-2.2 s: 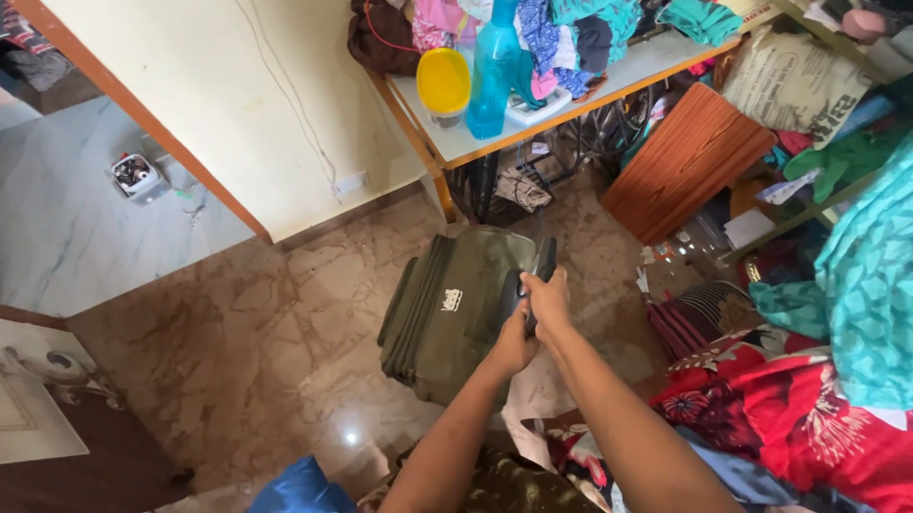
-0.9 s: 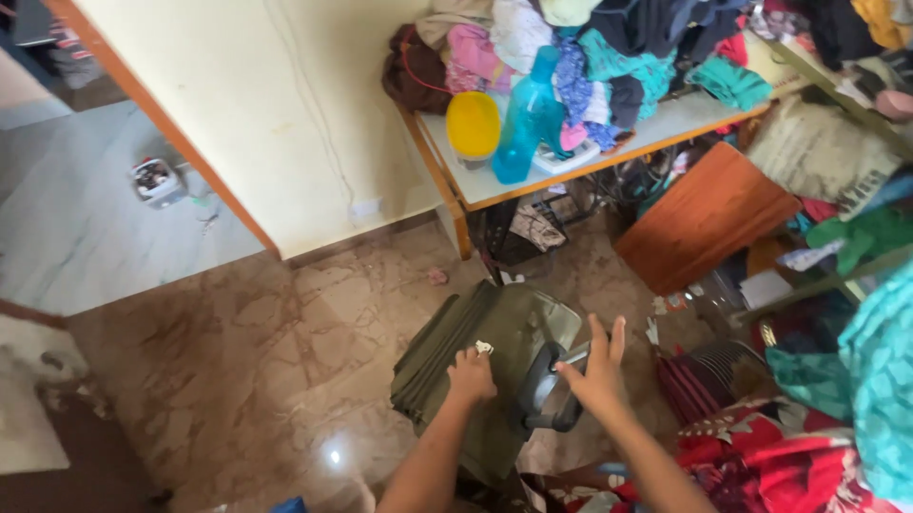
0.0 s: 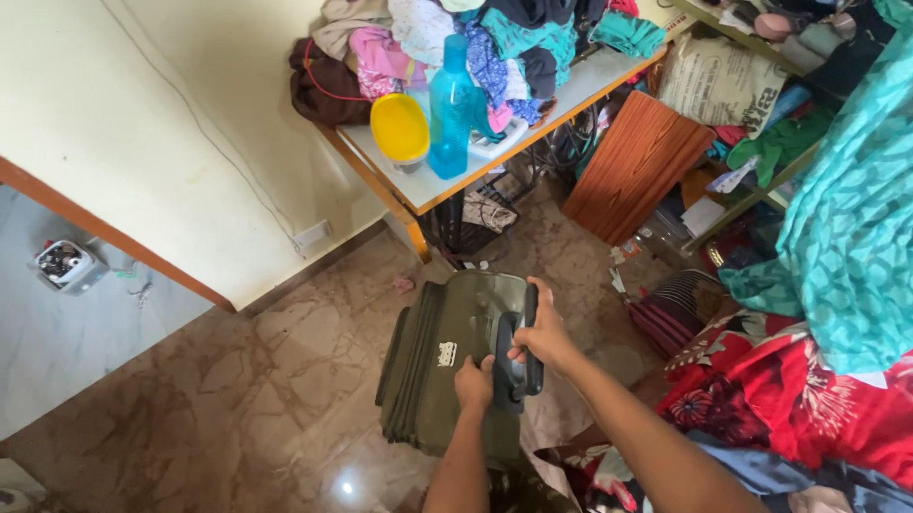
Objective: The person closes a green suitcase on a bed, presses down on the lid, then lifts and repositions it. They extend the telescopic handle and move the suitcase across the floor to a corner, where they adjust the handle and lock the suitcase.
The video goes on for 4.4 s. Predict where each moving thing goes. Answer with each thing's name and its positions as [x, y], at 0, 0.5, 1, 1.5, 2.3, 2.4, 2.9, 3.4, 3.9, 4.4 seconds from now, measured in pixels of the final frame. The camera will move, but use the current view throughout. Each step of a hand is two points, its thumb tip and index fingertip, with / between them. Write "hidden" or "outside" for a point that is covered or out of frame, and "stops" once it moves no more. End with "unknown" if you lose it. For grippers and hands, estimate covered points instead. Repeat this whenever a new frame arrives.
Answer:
olive green wheeled suitcase: [456, 365] [388, 409] [401, 395] [382, 399] [315, 377] [328, 382] [414, 390] [508, 386] [516, 396] [512, 384]
left hand: [492, 356]/[471, 355] [401, 379]/[386, 395] [419, 368]/[409, 372] [441, 339]/[412, 322] [392, 330]/[360, 309] [413, 329]/[394, 318] [533, 365]/[509, 351] [641, 398]/[617, 380] [609, 418]/[602, 416] [574, 386]/[566, 359]
right hand: [519, 336]/[535, 278] [381, 371]/[342, 324] [400, 331]/[372, 280] [386, 309]/[369, 262] [353, 299]/[366, 292] [374, 308]/[395, 301] [493, 324]/[495, 291] [624, 345]/[623, 338] [584, 367]/[599, 358] [566, 330]/[569, 338]

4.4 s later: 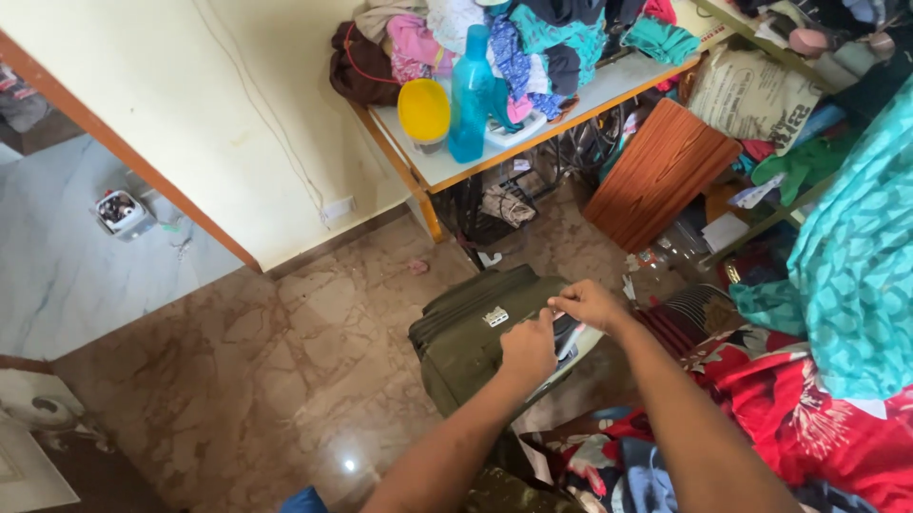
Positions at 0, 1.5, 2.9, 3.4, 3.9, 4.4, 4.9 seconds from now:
olive green wheeled suitcase: [494, 345] [485, 310] [458, 305] [446, 323] [431, 331] [386, 326] [351, 282]
left hand: [550, 352]/[546, 326] [509, 341]/[526, 315] [480, 314]/[519, 305] [475, 313]/[492, 340] [445, 325]/[457, 351] [432, 317]/[435, 335] [374, 267]/[385, 274]
right hand: [551, 301]/[554, 311] [544, 301]/[545, 312] [552, 307]/[549, 321] [534, 389]/[524, 388] [478, 377]/[467, 382] [411, 333]/[417, 363] [339, 272]/[339, 280]

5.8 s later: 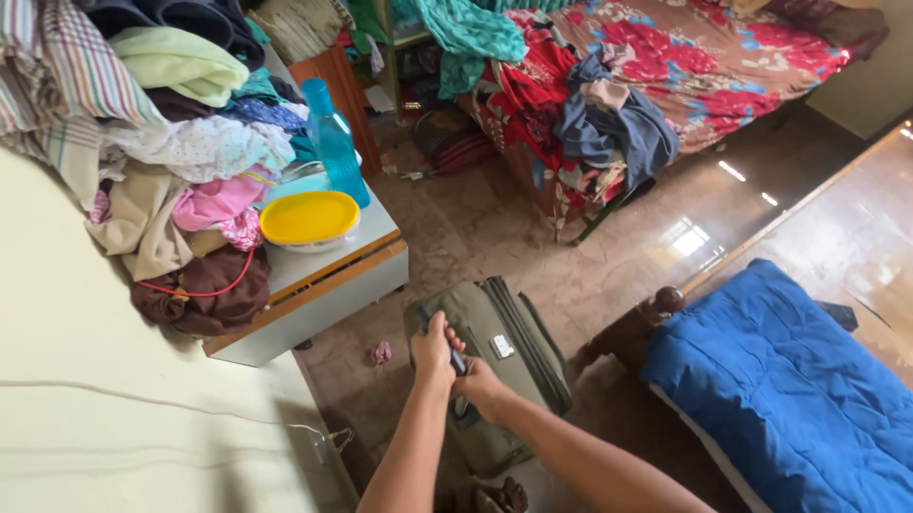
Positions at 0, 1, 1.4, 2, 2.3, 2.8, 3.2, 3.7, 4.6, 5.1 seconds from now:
olive green wheeled suitcase: [488, 370] [375, 436] [354, 445] [323, 443] [344, 429] [339, 417] [335, 420] [337, 418] [312, 426] [343, 417]
left hand: [441, 311]/[446, 327] [293, 382]/[297, 395] [253, 398]/[259, 418] [205, 427]/[184, 430] [227, 399]/[248, 406] [214, 409]/[238, 420] [204, 404]/[230, 413] [204, 409]/[206, 409] [205, 414]/[235, 426] [248, 398]/[265, 398]
right hand: [445, 391]/[439, 375] [274, 473]/[274, 454] [249, 494]/[254, 477] [317, 431]/[320, 412] [307, 440]/[318, 418] [314, 421]/[331, 392] [307, 422]/[323, 399] [324, 425]/[332, 392] [263, 370]/[275, 371] [215, 406]/[225, 376]

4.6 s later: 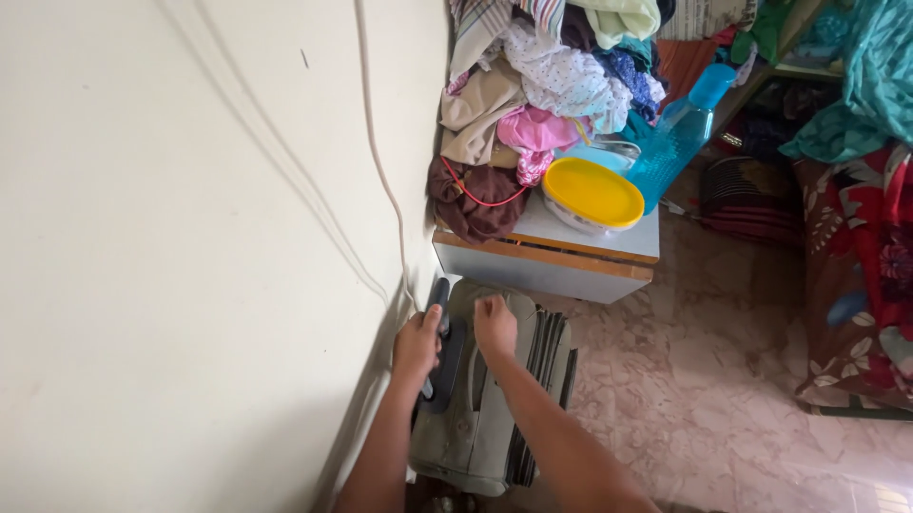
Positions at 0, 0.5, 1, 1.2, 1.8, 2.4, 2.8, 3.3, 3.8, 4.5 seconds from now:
olive green wheeled suitcase: [489, 385] [501, 393] [505, 382] [503, 390] [488, 393] [488, 390] [493, 401] [528, 395] [530, 391] [492, 390]
left hand: [435, 306]/[439, 330] [450, 312]/[459, 322] [444, 296]/[458, 310] [451, 302]/[458, 311] [452, 305]/[455, 316] [444, 313]/[450, 314] [449, 311]/[451, 334] [500, 373]/[482, 353] [510, 399]/[500, 350] [455, 395]/[448, 366]
right hand: [477, 303]/[479, 308] [436, 302]/[450, 284] [432, 294]/[454, 268] [432, 293]/[455, 267] [431, 279]/[448, 283] [420, 286]/[439, 278] [439, 284]/[446, 283] [512, 349]/[539, 335] [529, 368]/[553, 345] [458, 392]/[471, 371]

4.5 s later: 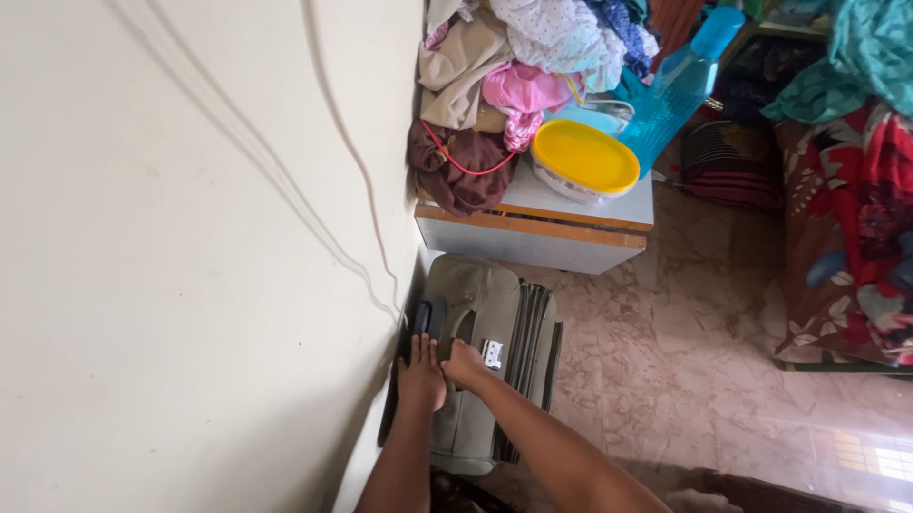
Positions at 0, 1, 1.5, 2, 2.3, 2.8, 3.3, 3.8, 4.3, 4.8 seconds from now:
left hand: [439, 369]/[431, 339] [456, 362]/[463, 320] [455, 354]/[472, 312] [451, 360]/[465, 324] [468, 394]/[458, 349] [474, 366]/[470, 347] [462, 415]/[457, 352] [458, 433]/[444, 367] [457, 451]/[469, 370] [458, 452]/[471, 370]
right hand: [442, 365]/[455, 344] [479, 404]/[475, 363] [509, 444]/[518, 361] [531, 416]/[513, 354] [490, 437]/[486, 362] [482, 437]/[481, 366] [507, 445]/[501, 384] [516, 446]/[504, 390] [491, 394]/[509, 355] [493, 381]/[501, 355]

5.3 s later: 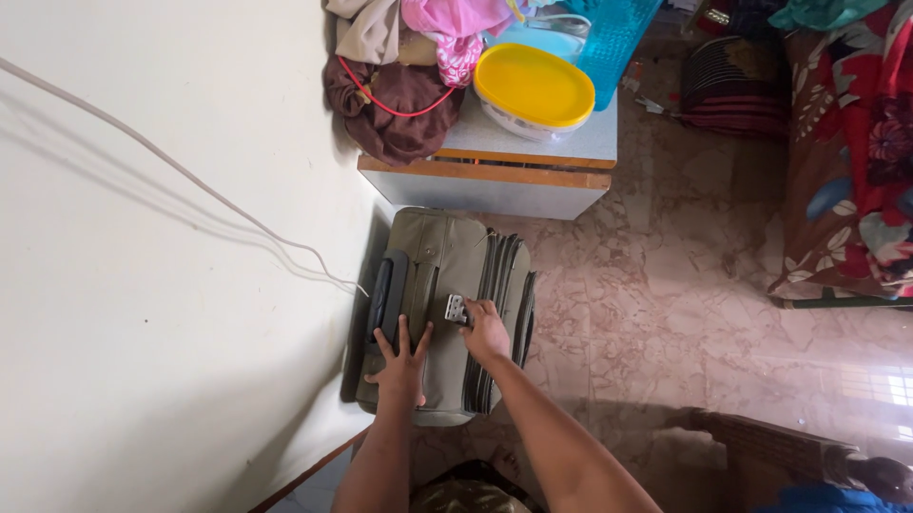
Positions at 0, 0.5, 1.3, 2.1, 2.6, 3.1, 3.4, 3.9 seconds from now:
right hand: [461, 330]/[467, 296] [465, 320]/[470, 302] [468, 336]/[457, 304] [478, 317]/[451, 306] [480, 336]/[450, 306] [477, 322]/[482, 291] [458, 336]/[471, 318] [453, 341]/[462, 320]

